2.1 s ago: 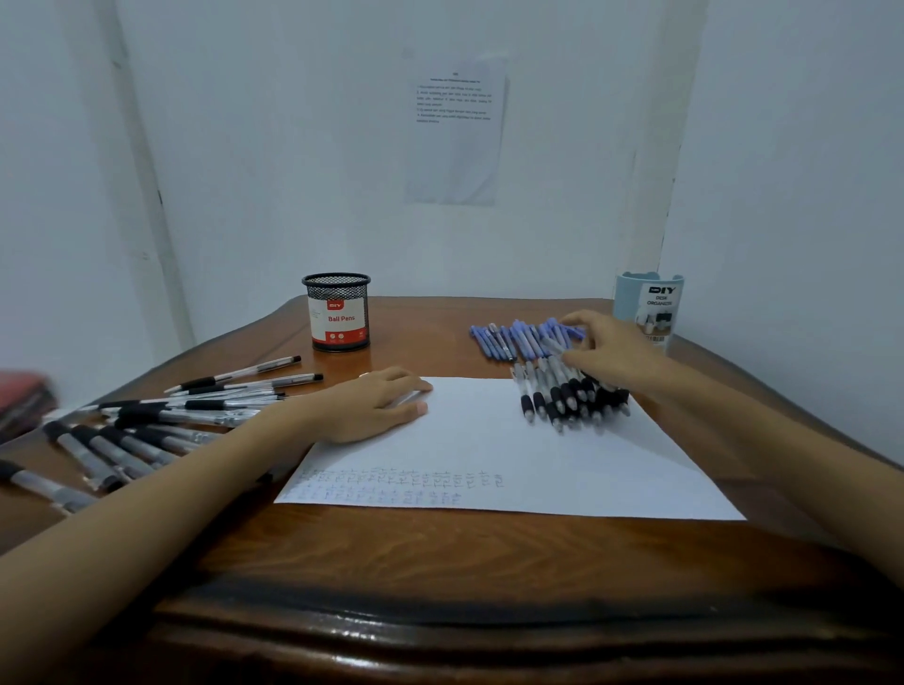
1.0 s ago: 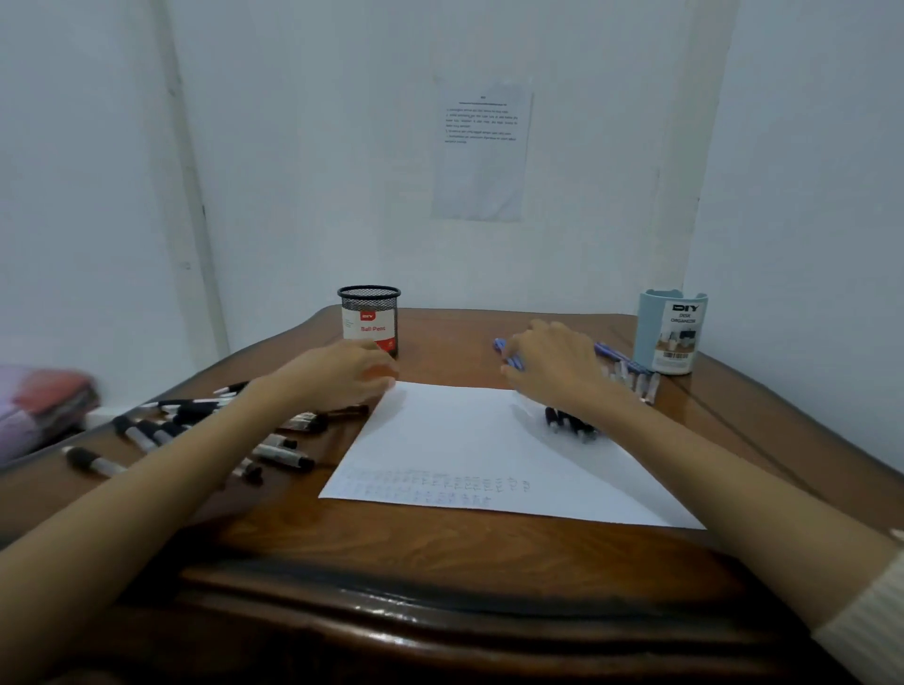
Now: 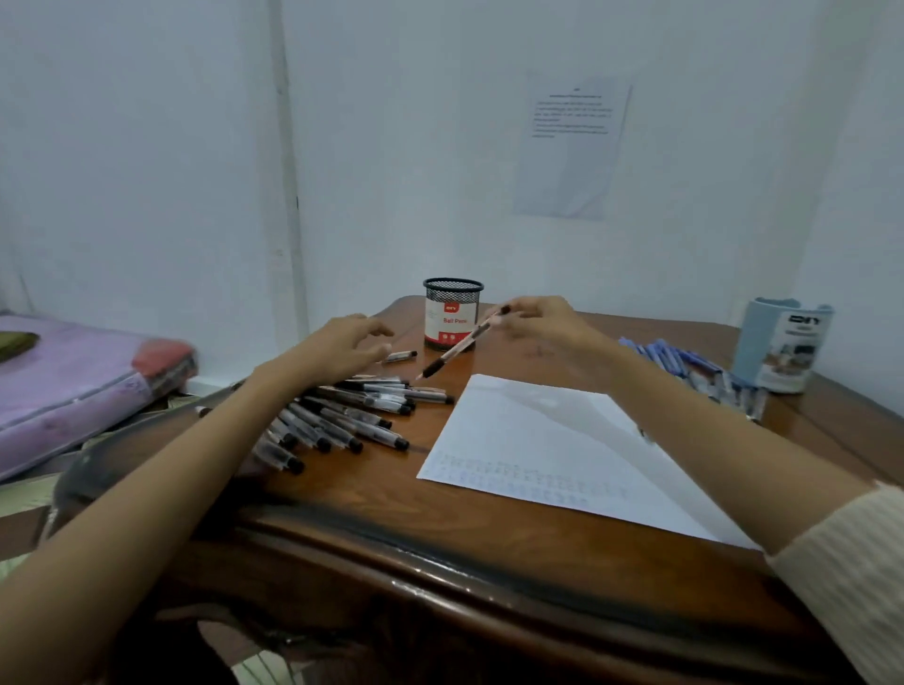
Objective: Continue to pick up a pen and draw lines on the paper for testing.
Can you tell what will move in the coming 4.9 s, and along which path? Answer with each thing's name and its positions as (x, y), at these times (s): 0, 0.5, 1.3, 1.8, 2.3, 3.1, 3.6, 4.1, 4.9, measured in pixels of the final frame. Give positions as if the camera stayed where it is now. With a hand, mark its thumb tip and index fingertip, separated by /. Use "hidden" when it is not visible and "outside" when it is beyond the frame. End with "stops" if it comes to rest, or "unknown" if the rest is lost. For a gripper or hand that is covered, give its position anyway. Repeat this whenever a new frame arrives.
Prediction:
clear pen with black grip: (460, 346) (670, 394) (711, 398) (707, 419) (701, 419) (701, 412) (707, 406) (710, 427) (686, 438)
left hand: (393, 344)/(395, 331) (570, 407)/(567, 394) (561, 417)/(566, 399) stops
right hand: (492, 317)/(484, 319) (648, 359)/(656, 321) (660, 388)/(639, 379) (613, 415)/(655, 462) (616, 419)/(652, 461) (623, 414)/(656, 452) (622, 405)/(650, 450) (643, 377)/(638, 366) (628, 393)/(611, 396)

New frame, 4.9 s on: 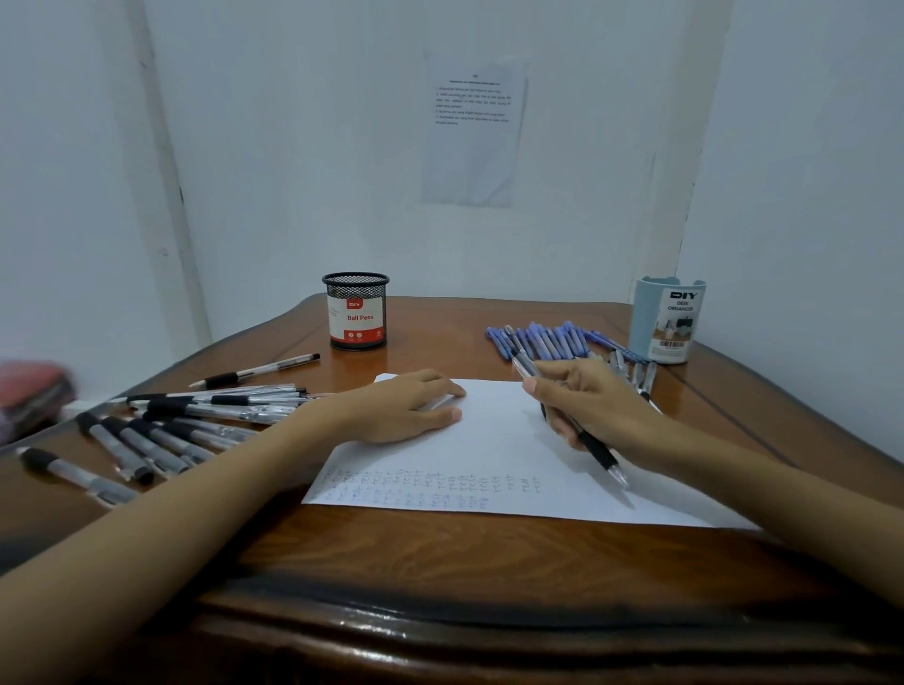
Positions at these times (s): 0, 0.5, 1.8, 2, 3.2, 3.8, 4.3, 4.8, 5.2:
clear pen with black grip: (569, 419) (597, 381) hidden hidden hidden hidden hidden hidden hidden
clear pen with black grip: (254, 371) (254, 371) (235, 376) (237, 355) (571, 419) (560, 381) (584, 396) stops
left hand: (462, 410)/(470, 390) (461, 410)/(472, 391) (183, 377)/(187, 365) (187, 360)/(194, 349) (476, 408)/(488, 390) (464, 404)/(484, 387) stops
right hand: (521, 379)/(506, 383) (575, 350)/(583, 357) (292, 363)/(285, 361) (305, 353)/(296, 349) (546, 363)/(543, 336) (552, 354)/(506, 373) (519, 378)/(523, 440) (516, 428)/(560, 443) (513, 417)/(553, 444)

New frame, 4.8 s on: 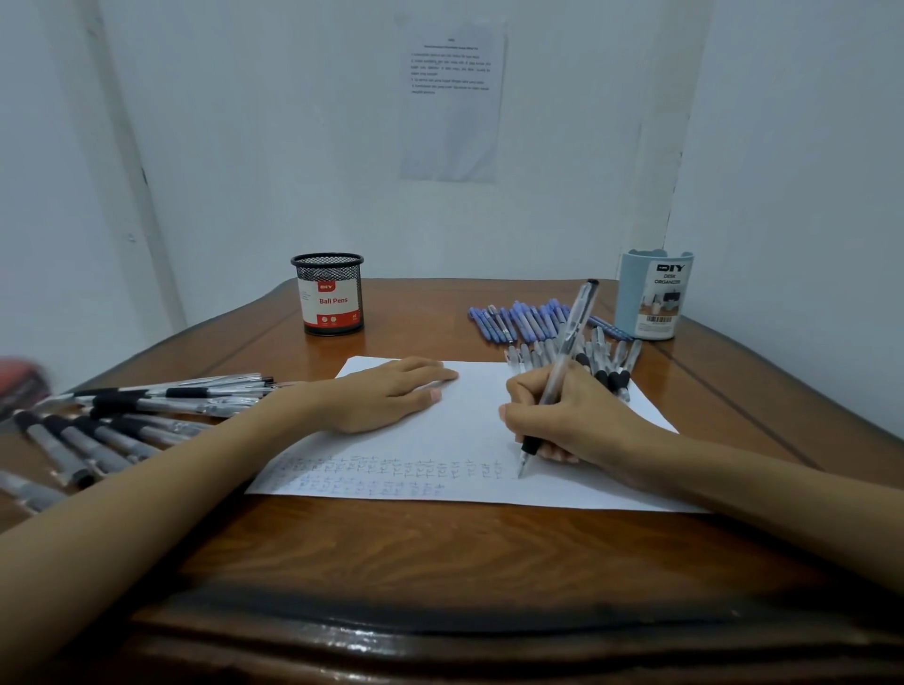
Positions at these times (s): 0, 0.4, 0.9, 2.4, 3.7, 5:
clear pen with black grip: (557, 377) (558, 376) (561, 374) (548, 406) (553, 359) hidden
left hand: (441, 389)/(460, 371) (441, 390)/(461, 371) (440, 390)/(459, 372) (441, 389)/(459, 370) (439, 387)/(458, 368) (156, 360)/(174, 352)
right hand: (492, 413)/(538, 429) (488, 402)/(530, 430) (493, 401)/(530, 426) (502, 355)/(473, 362) (517, 330)/(549, 345) (293, 366)/(291, 357)

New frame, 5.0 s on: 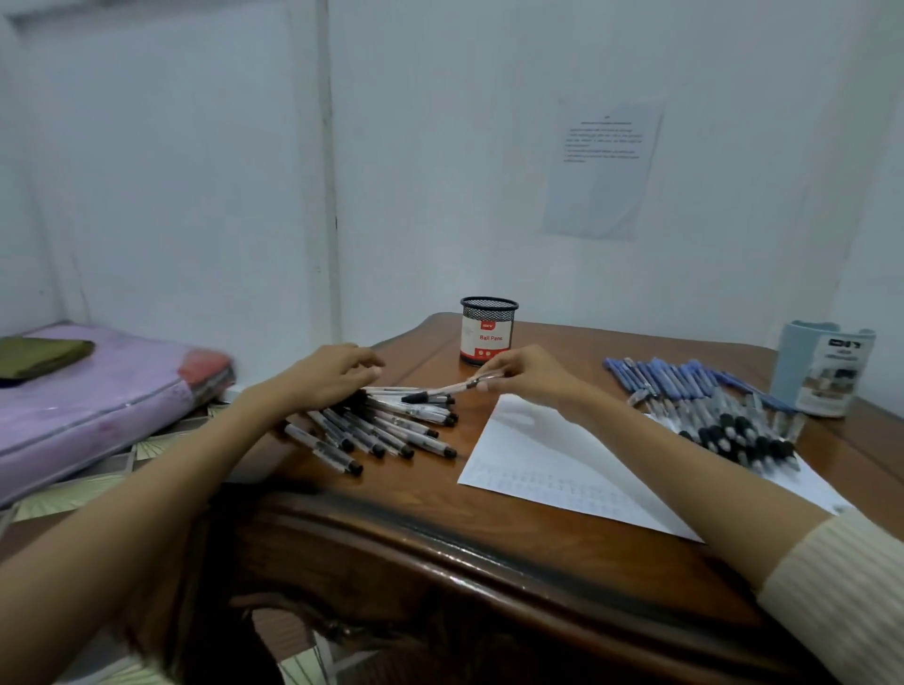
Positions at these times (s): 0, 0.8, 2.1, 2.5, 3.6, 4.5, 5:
white paper sheet with test marks: (600, 466) (641, 481) (626, 471) stops
clear pen with black grip: (455, 388) (709, 429) (699, 431) (700, 431) (704, 425) (695, 443) (676, 394)
left hand: (381, 369)/(386, 364) (625, 431)/(621, 415) (591, 436)/(592, 408) stops
right hand: (474, 388)/(471, 380) (689, 393)/(691, 351) (622, 441)/(680, 466) (634, 448)/(683, 469) (642, 445)/(678, 463) (661, 395)/(639, 430) (669, 369)/(668, 368)

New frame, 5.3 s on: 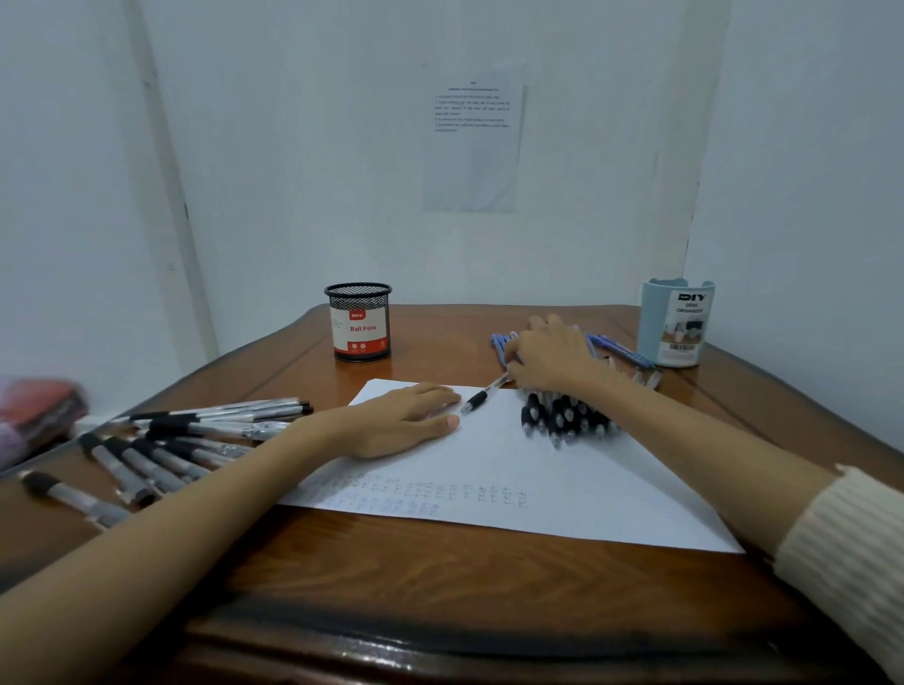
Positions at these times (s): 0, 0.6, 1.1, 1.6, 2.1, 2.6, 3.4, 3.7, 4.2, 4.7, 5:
white paper sheet with test marks: (494, 463) (496, 470) (471, 467) (471, 467) (471, 467) (514, 465) (504, 463) stops
clear pen with black grip: (487, 393) (510, 392) stops
clear pen with black grip: hidden hidden (271, 410) (271, 412) (447, 358) (558, 404) (570, 404) (582, 411) stops
left hand: (460, 417)/(465, 394) (446, 412)/(442, 386) (238, 401)/(238, 389) (223, 403)/(228, 405) (327, 379)/(326, 367) (491, 423)/(484, 398) (477, 426)/(480, 401) stops
right hand: (511, 359)/(507, 364) (480, 372)/(498, 381) (285, 406)/(272, 394) (310, 403)/(311, 401) (466, 292)/(461, 314) (534, 368)/(524, 325) (532, 396)/(509, 427) (502, 423)/(571, 439) (518, 438)/(563, 446) stops

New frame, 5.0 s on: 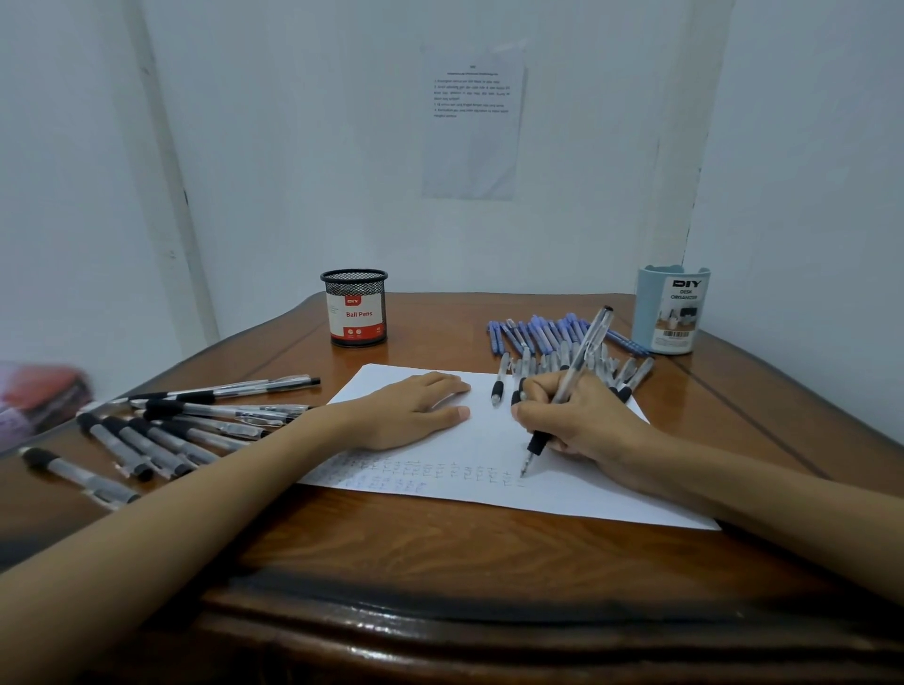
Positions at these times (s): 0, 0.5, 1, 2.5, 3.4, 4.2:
clear pen with black grip: (566, 391) (568, 390) (562, 394) (538, 370) hidden hidden
clear pen with black grip: (240, 387) (240, 387) (240, 387) (240, 387) (227, 388) (442, 331)
left hand: (467, 408)/(474, 383) (466, 408)/(471, 383) (465, 405)/(474, 386) (450, 393)/(448, 374) (214, 378)/(216, 375) (353, 347)/(360, 338)
right hand: (509, 415)/(549, 425) (507, 408)/(549, 422) (509, 357)/(510, 348) (495, 355)/(513, 340) (296, 386)/(297, 377) (459, 293)/(468, 262)

